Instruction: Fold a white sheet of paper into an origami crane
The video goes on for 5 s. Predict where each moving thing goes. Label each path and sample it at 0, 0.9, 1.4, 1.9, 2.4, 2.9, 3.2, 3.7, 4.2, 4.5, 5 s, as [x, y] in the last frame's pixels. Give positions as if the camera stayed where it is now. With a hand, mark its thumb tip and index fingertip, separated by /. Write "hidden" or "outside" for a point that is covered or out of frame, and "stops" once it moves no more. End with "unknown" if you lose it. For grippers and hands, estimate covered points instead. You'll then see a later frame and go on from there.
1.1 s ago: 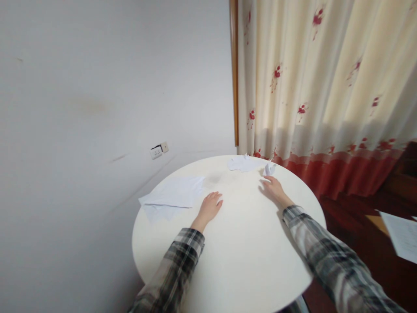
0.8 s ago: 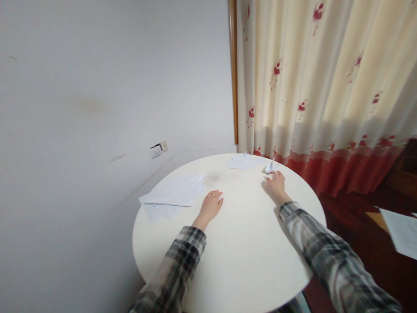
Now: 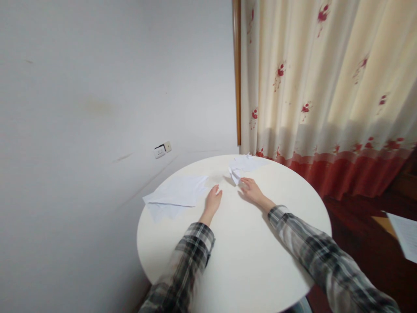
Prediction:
white folded origami paper: [235, 177] [226, 187] [230, 190] [232, 190] [232, 186] [232, 184] [232, 188] [238, 186] [239, 183] [238, 183] [235, 194]
right hand: [243, 188]/[239, 182] [229, 189]/[231, 190] [235, 184]/[236, 186] [239, 183]/[240, 185] [233, 186]/[234, 185] [229, 189]/[230, 187] [231, 188]/[232, 186] [239, 184]/[240, 181] unknown

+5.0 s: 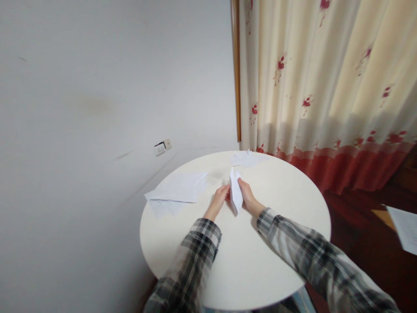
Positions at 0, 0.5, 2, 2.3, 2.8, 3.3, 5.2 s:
white folded origami paper: [235, 191] [227, 193] [232, 200] [233, 200] [234, 201] [231, 197] [226, 197]
left hand: [231, 184]/[231, 192] [228, 185]/[231, 186] [234, 192]/[236, 193] [234, 192]/[236, 193] [234, 192]/[235, 194] [229, 188]/[229, 191] [222, 184]/[221, 190]
right hand: [238, 178]/[236, 185] [235, 181]/[233, 190] [241, 183]/[243, 182] [241, 183]/[242, 182] [242, 182]/[243, 182] [235, 182]/[238, 183] [224, 193]/[230, 196]

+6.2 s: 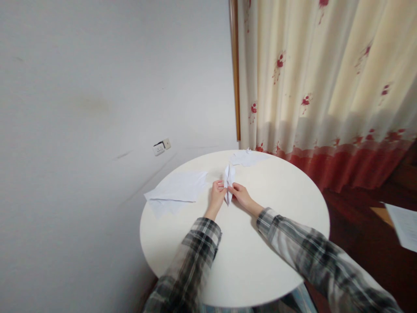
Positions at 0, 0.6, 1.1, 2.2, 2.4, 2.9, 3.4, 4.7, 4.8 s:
right hand: [228, 188]/[232, 193] [226, 188]/[231, 195] [226, 188]/[232, 194] [226, 193]/[229, 198] [226, 190]/[225, 191] [230, 186]/[233, 185] stops

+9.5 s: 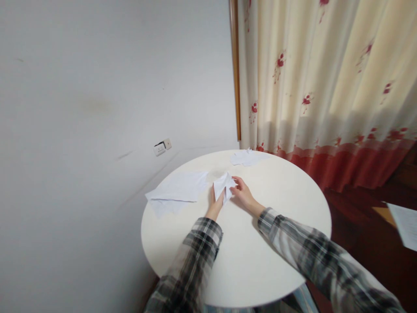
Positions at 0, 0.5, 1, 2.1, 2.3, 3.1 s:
white folded origami paper: [224, 185] [226, 186] [226, 185] [231, 188] [232, 188] [236, 198]
right hand: [232, 189]/[231, 179] [229, 191]/[229, 182] [229, 192]/[229, 177] [240, 180]/[239, 184] unknown

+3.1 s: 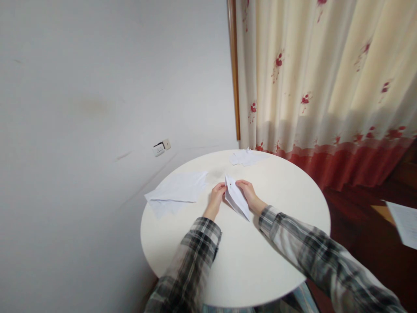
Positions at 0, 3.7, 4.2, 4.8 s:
white folded origami paper: [235, 197] [226, 184] [228, 181] [230, 179]
left hand: [227, 188]/[230, 185] [211, 185]/[212, 186] stops
right hand: [236, 184]/[235, 185] [237, 183]/[237, 178] [244, 179]/[243, 177] [248, 174]/[249, 177]

